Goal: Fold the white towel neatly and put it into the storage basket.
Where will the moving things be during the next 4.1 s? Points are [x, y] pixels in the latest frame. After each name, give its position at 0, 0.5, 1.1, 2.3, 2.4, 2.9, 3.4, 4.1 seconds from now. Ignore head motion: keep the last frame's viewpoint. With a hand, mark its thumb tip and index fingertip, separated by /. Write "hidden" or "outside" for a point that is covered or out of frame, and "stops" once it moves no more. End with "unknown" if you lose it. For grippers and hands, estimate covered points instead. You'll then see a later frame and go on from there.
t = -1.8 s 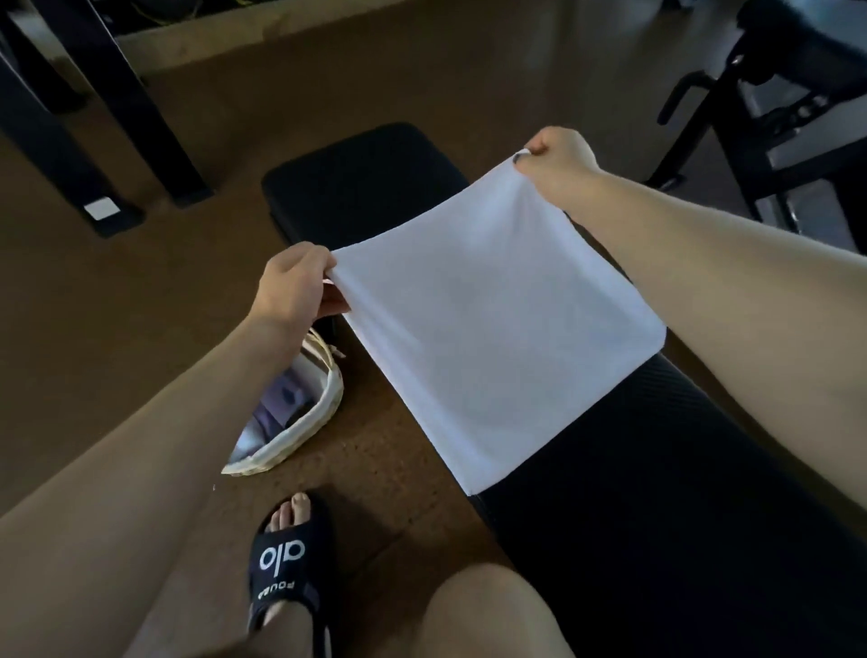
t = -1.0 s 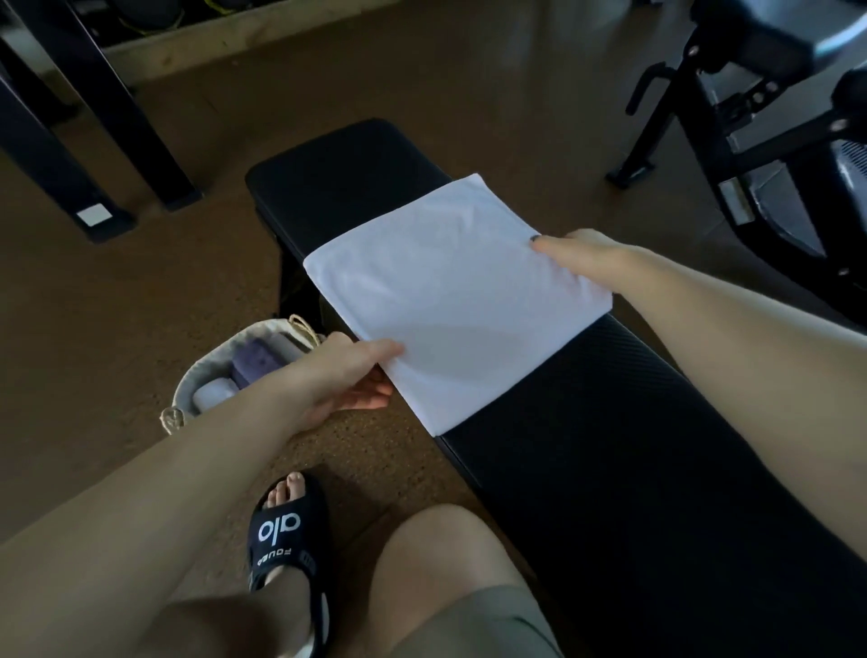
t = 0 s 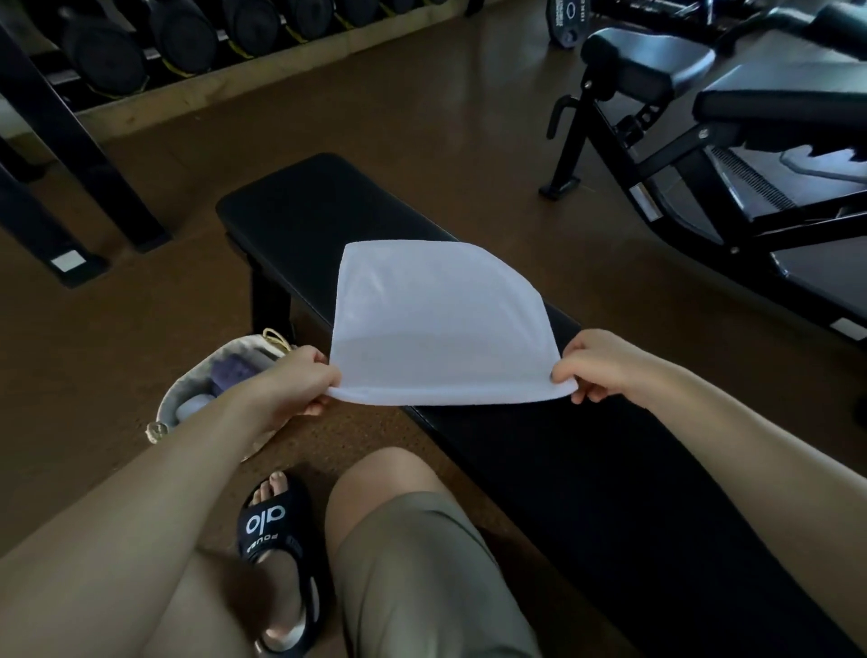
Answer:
white towel: [440, 326] [452, 349] [447, 344] [438, 327] [438, 330] [451, 351] stops
left hand: [333, 384]/[334, 377] [336, 351]/[339, 361] [346, 306]/[336, 302] [504, 403]/[496, 402] [502, 408]/[493, 406] [406, 308]/[387, 277] [328, 307]/[322, 306] [322, 302]/[313, 312]
right hand: [557, 379]/[560, 379] [541, 441]/[541, 434] [542, 296]/[560, 282] [563, 318]/[564, 305] [568, 322]/[569, 309] [519, 284]/[514, 270] [464, 241]/[464, 243] [463, 237]/[460, 239]

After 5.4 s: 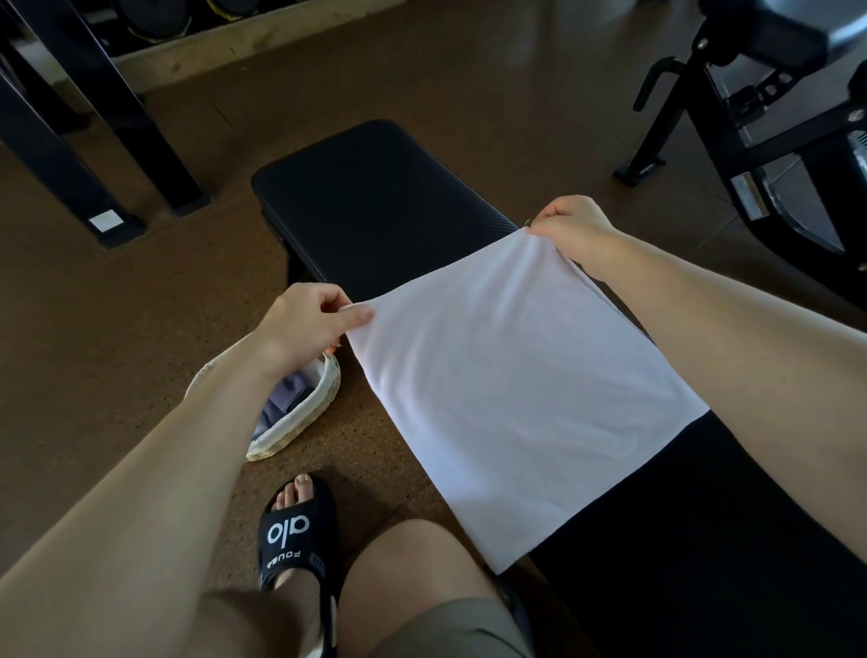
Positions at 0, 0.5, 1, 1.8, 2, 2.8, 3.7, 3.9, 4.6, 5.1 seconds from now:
left hand: [374, 306]/[356, 324] [355, 305]/[356, 319] [365, 311]/[353, 308] [363, 323]/[352, 307] [364, 322]/[353, 311] [399, 357]/[397, 350] [418, 376]/[416, 374] [430, 417]/[433, 406] [464, 478]/[472, 475] [465, 497]/[439, 438]
right hand: [530, 226]/[530, 229] [527, 220]/[530, 227] [565, 264]/[571, 252] [566, 281]/[568, 282] [572, 278]/[574, 282] [600, 317]/[608, 305] [621, 330]/[633, 323] [651, 359]/[659, 347] [698, 397]/[698, 393] [698, 342]/[680, 332]

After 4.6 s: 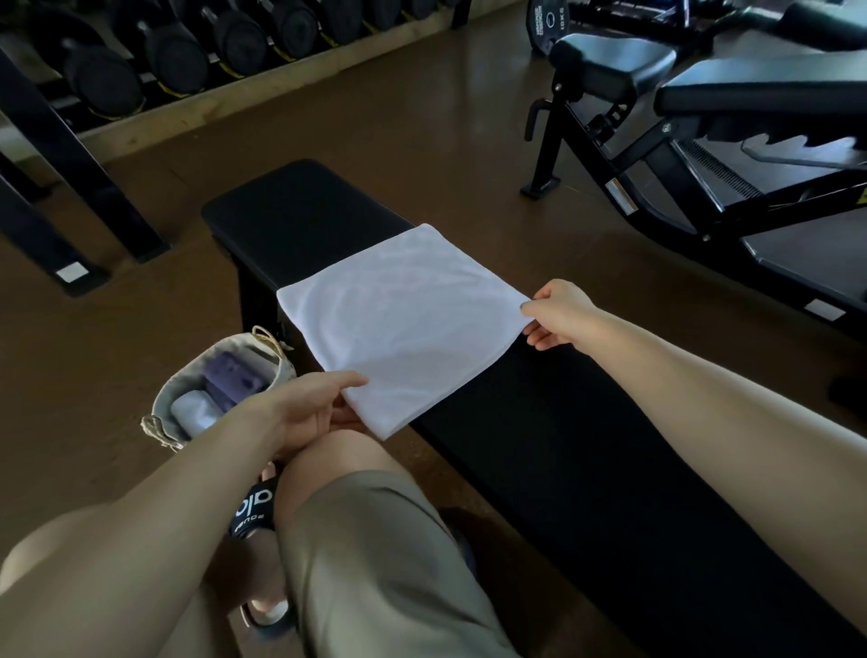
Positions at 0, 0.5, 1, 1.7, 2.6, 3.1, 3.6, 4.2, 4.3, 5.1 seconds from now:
white towel: [404, 323] [389, 304] [378, 282] [370, 290] [368, 287] [363, 290] [370, 285] [352, 291] [353, 291] [371, 300]
left hand: [368, 384]/[377, 386] [360, 382]/[344, 353] [321, 308]/[324, 311] [282, 276]/[287, 299] [277, 275]/[281, 289] [284, 281]/[275, 296] [308, 293]/[301, 312] [266, 303]/[262, 315] [272, 297]/[259, 311] [284, 276]/[278, 274]
right hand: [530, 311]/[532, 310] [513, 268]/[504, 265] [457, 214]/[457, 212] [430, 216]/[434, 226] [430, 209]/[434, 214] [427, 226]/[420, 200] [365, 272]/[358, 252] [399, 244]/[407, 221] [402, 239]/[414, 212] [437, 278]/[438, 275]

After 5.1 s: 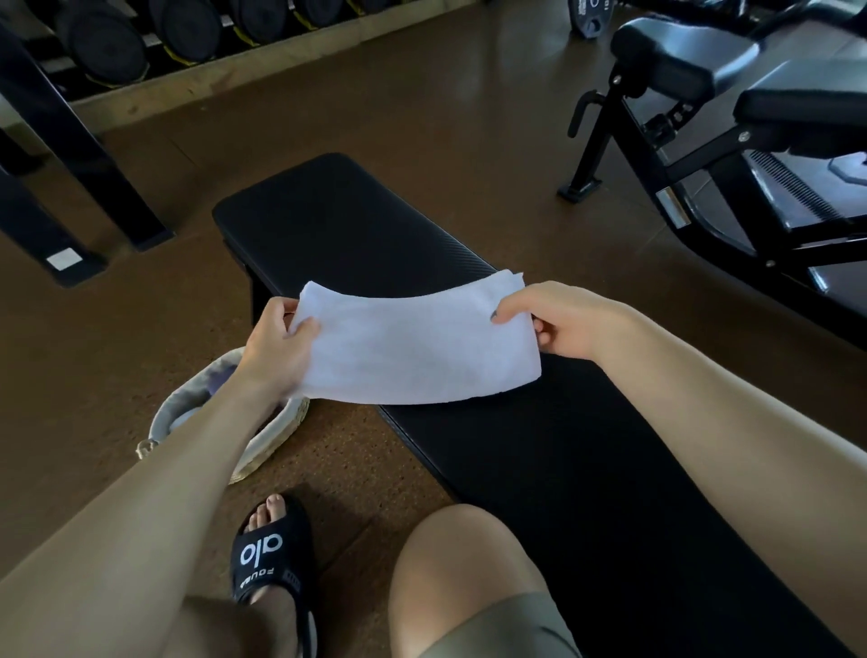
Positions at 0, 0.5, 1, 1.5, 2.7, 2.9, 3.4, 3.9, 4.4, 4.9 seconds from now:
white towel: [417, 346] [456, 356] [467, 355] [458, 348] [462, 352] [462, 353] [466, 372] stops
left hand: [313, 313]/[304, 307] [368, 279]/[363, 273] [552, 462]/[531, 407] [530, 406]/[529, 388] [491, 403]/[525, 364] [492, 420]/[519, 396] [546, 445]/[562, 393] [472, 354]/[461, 315] [425, 272]/[410, 270] [416, 264]/[408, 277]
right hand: [500, 326]/[499, 318] [544, 375]/[545, 359] [568, 372]/[567, 372] [562, 351]/[560, 336] [586, 410]/[562, 371] [589, 401]/[581, 380] [595, 419]/[585, 405] [566, 386]/[586, 411] [562, 368]/[576, 389] [559, 373]/[574, 400]

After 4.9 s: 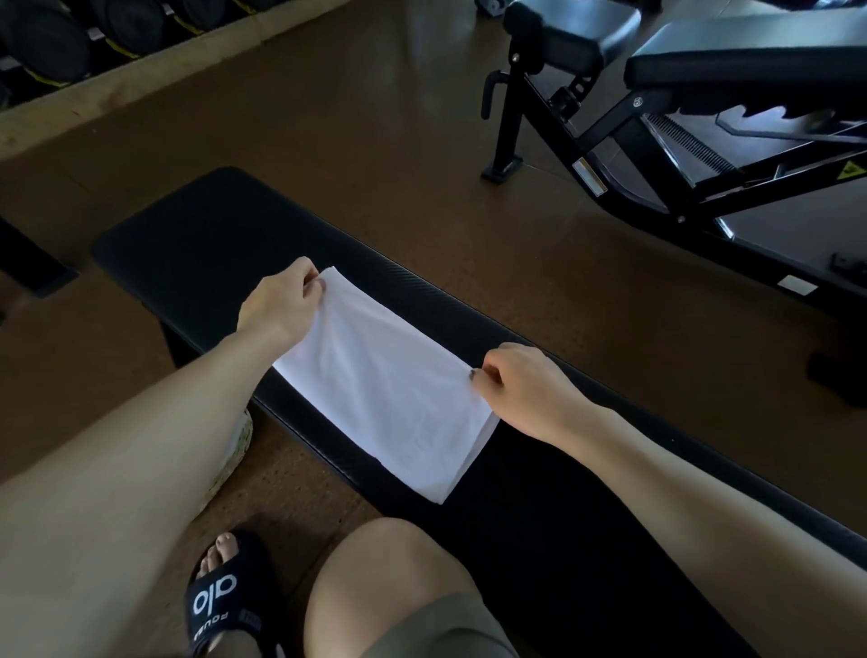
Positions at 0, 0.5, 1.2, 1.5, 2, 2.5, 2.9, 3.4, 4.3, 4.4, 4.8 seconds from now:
white towel: [389, 384] [392, 382] [382, 383] [382, 381] [377, 376] [370, 378] [348, 373] [346, 370] [345, 360] stops
left hand: [317, 276]/[312, 291] [331, 288]/[318, 262] [365, 357]/[360, 313] [300, 338]/[280, 297] [441, 426]/[434, 359] [467, 486]/[434, 403] [463, 453]/[415, 419] [379, 418]/[378, 429] [352, 411]/[352, 389] [352, 409]/[363, 377] [368, 421]/[394, 381]
right hand: [473, 366]/[491, 389] [478, 372]/[493, 375] [474, 399]/[475, 348] [473, 399]/[474, 349] [461, 398]/[478, 358] [467, 374]/[470, 324] [440, 348]/[440, 343] [444, 358]/[424, 351] [428, 340]/[442, 342] [429, 340]/[444, 333] [423, 346]/[423, 345]

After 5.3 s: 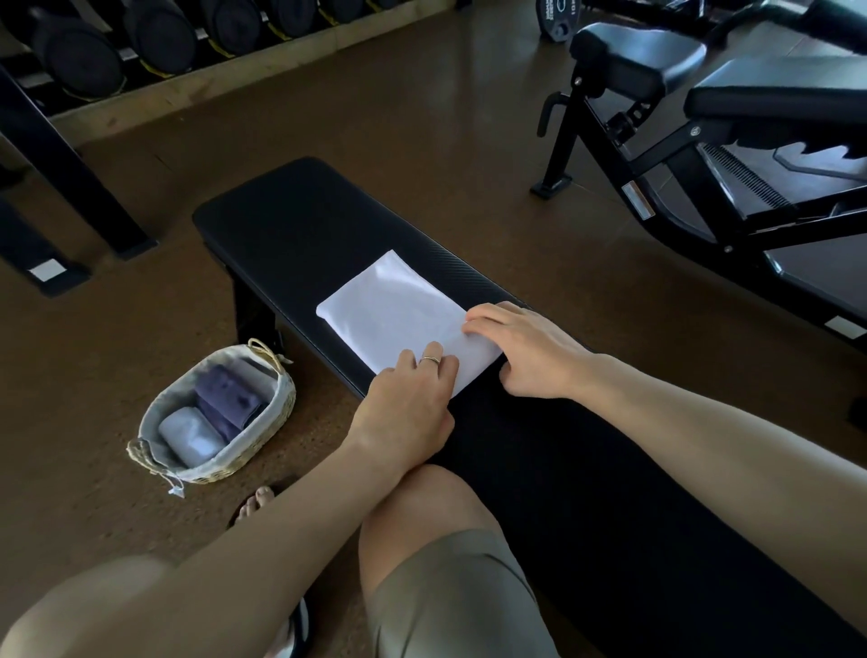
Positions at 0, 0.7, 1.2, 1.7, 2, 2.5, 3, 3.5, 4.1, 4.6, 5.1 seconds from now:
white towel: [406, 326] [396, 321] [387, 317] [387, 316] [385, 314] [377, 291] [373, 286] [362, 335] [228, 370] [171, 403] [202, 422]
left hand: [441, 393]/[441, 366] [377, 334]/[372, 330] [361, 321]/[355, 328] [359, 348]/[380, 321] [399, 366]/[379, 336] [348, 307]/[338, 295] [330, 272]/[326, 284] [323, 326]/[322, 334] [188, 339]/[189, 340] [151, 370]/[137, 362] [188, 396]/[185, 390]
right hand: [508, 366]/[468, 330] [444, 318]/[444, 321] [430, 300]/[455, 320] [426, 307]/[417, 305] [442, 333]/[415, 309] [415, 296]/[408, 278] [390, 262]/[416, 276] [381, 323]/[408, 315] [266, 383]/[261, 367] [184, 418]/[200, 383] [211, 427]/[223, 418]

